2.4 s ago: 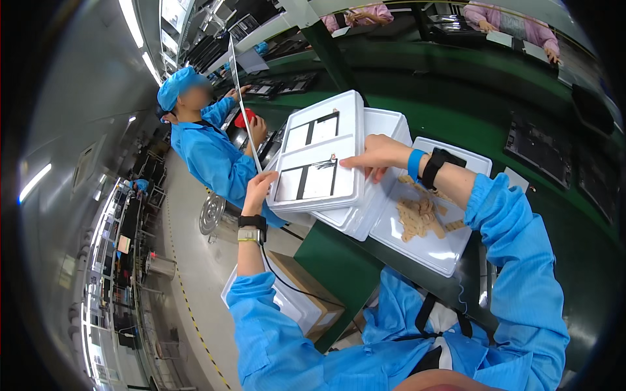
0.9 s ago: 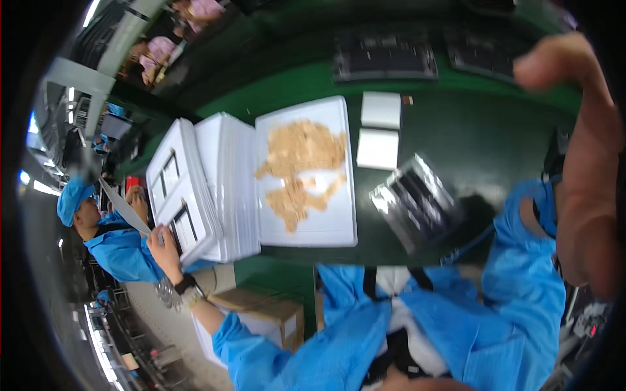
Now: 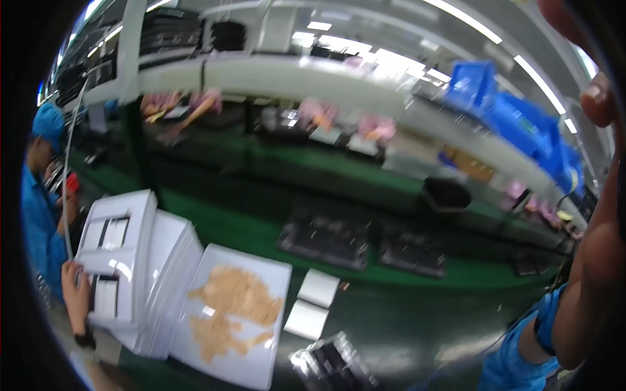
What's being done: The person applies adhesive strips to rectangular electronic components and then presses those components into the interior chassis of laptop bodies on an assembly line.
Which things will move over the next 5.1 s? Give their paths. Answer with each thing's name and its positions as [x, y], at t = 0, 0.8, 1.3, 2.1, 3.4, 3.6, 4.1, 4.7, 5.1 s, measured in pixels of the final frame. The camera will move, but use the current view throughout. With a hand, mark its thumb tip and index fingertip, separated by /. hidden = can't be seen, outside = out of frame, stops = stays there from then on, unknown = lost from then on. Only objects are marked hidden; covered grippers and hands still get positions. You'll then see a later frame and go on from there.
white tray holding two silver batteries: [112, 259] [111, 273] stops
flat silver and black battery: [312, 304] [312, 304] [305, 313] [356, 286] [305, 248] [299, 246] [293, 249] [284, 247] [271, 244]
left hand: [83, 275]/[82, 268] [268, 283]/[272, 263] [273, 339]/[266, 317] [341, 310]/[344, 273] [293, 248]/[296, 226] [286, 253]/[285, 223] [274, 265]/[277, 227] [285, 263]/[279, 232] [291, 274]/[287, 234]
right hand: [576, 183]/[584, 146] [343, 244]/[336, 225] [319, 284]/[318, 273] [370, 276]/[368, 268] [326, 240]/[329, 227] [320, 244]/[322, 233] [307, 268]/[317, 233] [291, 263]/[298, 237] [292, 262]/[291, 236]

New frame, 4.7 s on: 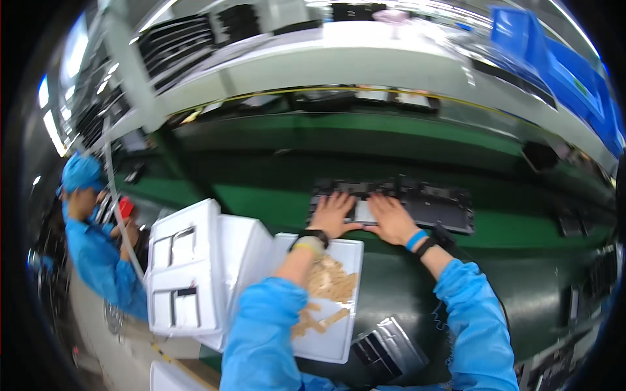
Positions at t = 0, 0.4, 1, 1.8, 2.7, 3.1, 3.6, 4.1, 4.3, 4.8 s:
white tray holding two silver batteries: [183, 269] [183, 269] [186, 269] [153, 288] outside outside outside [273, 380] [271, 370] [252, 355]
flat silver and black battery: [360, 210] [346, 208] [325, 204] stops
left hand: [361, 226]/[352, 194] [374, 246]/[367, 204] [158, 314]/[169, 303] [129, 329]/[126, 315] outside outside outside outside outside outside
right hand: [368, 225]/[373, 198] [369, 224]/[365, 197] [381, 256]/[374, 249] [386, 250]/[379, 245] [357, 325]/[340, 313] outside outside [322, 384]/[315, 371] [314, 366]/[316, 352] [282, 342]/[286, 335]

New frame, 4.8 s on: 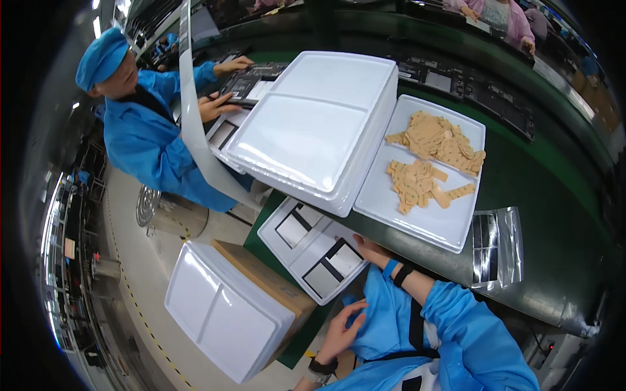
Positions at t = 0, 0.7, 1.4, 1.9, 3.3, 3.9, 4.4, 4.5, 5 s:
white tray holding two silver batteries: [313, 247] [333, 262] stops
black battery with white label: hidden hidden [321, 81] [321, 81] [446, 67] [472, 110] [470, 108] [470, 108] [461, 107]
white two-compartment plastic tray: [313, 117] [308, 96] [264, 183] stops
black laptop chassis: [500, 104] [500, 104] [500, 104] [500, 104] [499, 130] [517, 131] stops
left hand: [361, 312]/[365, 302] [309, 149]/[298, 141] [269, 317]/[244, 316] [267, 293]/[241, 280] [451, 59]/[450, 35] [478, 102]/[471, 83] [471, 95]/[461, 77] [475, 100]/[463, 78] [479, 102]/[454, 72]
right hand: [349, 237]/[353, 231] [388, 308]/[381, 298] [397, 313]/[386, 308] [412, 324]/[401, 314] [527, 136]/[530, 136] [504, 108]/[500, 99] [493, 112]/[488, 105] [492, 114]/[488, 107] [480, 123]/[478, 112]

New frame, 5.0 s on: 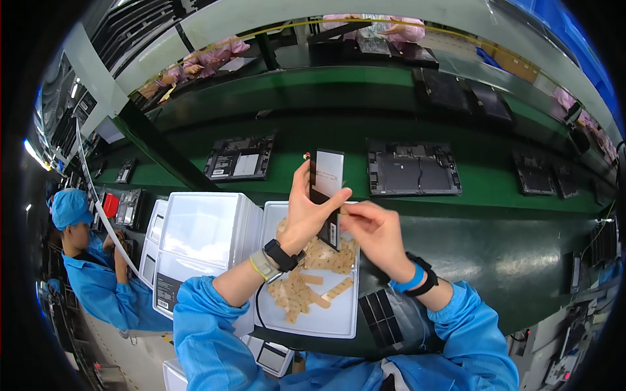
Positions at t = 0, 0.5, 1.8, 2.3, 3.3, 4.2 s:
black battery with white label: [328, 198] [311, 187] [443, 157] [394, 167] [379, 171] [363, 167]
black laptop chassis: [414, 167] [414, 167] [396, 166] [400, 165] [384, 162] [352, 161]
tan adhesive backing strip: [343, 210] [340, 195] hidden hidden hidden hidden
left hand: [344, 188]/[314, 156] [319, 167]/[301, 151] [405, 187]/[389, 160] [387, 182]/[384, 144] [362, 193]/[355, 150] [352, 186]/[341, 152]
right hand: [348, 214]/[345, 202] [353, 207]/[353, 197] [466, 156]/[474, 142] [413, 164]/[414, 146] [402, 192]/[403, 147] [381, 181]/[379, 153]

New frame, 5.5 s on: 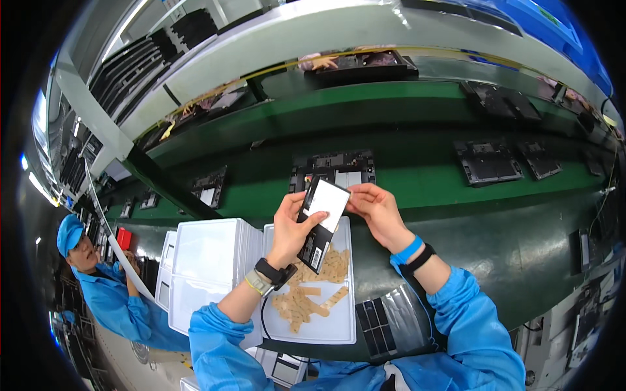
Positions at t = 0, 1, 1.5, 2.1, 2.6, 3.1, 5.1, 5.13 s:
black battery with white label: [321, 222] [309, 219] [296, 209] [257, 203] [267, 203] [364, 171] [402, 175] [401, 175]
black laptop chassis: [488, 162] [488, 162] [488, 162] [488, 162] [463, 163] [419, 165] [399, 167] [398, 167]
tan adhesive backing strip: hidden hidden [326, 218] [304, 219] hidden hidden hidden hidden
left hand: [325, 210]/[308, 192] [321, 206]/[297, 191] [303, 197]/[283, 184] [248, 186]/[258, 178] [261, 182]/[269, 174] [379, 174]/[360, 138] [387, 193]/[382, 152] [386, 193]/[383, 151]
right hand: [351, 198]/[346, 190] [322, 234]/[319, 224] [337, 219]/[333, 212] [330, 247]/[322, 238] [482, 159]/[494, 154] [453, 168]/[468, 162] [421, 193]/[424, 153] [421, 194]/[424, 153]

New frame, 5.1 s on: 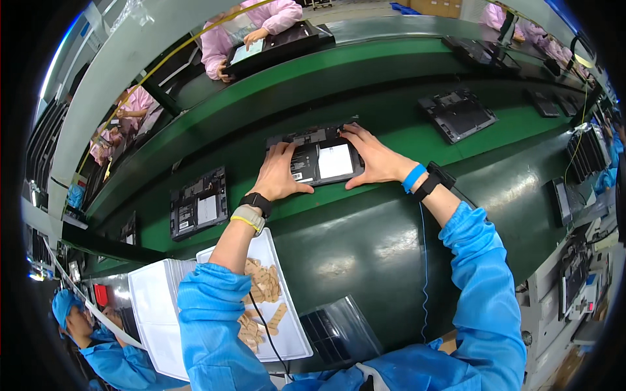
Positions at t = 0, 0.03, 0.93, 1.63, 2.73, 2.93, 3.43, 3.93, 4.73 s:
black battery with white label: [322, 163] [322, 163] [313, 168] [291, 172] stops
black battery with white label: hidden hidden hidden hidden [181, 334] [181, 334] [181, 334] [171, 324] [240, 241]
white two-compartment plastic tray: [155, 318] [155, 318] [155, 318] [155, 318] outside outside outside stops
black laptop chassis: [315, 156] [315, 156] [306, 157] [268, 182] stops
left hand: [309, 188]/[295, 142] [309, 188]/[295, 142] [313, 189]/[296, 153] [169, 254]/[158, 233] outside outside outside [168, 340]/[147, 325] [223, 238]/[203, 214]
right hand: [348, 179]/[343, 132] [348, 181]/[342, 132] [336, 181]/[336, 145] [335, 179]/[328, 154] [316, 188]/[302, 174] [317, 189]/[302, 175] [311, 205]/[294, 189] [312, 257]/[287, 237] [246, 219]/[242, 213]

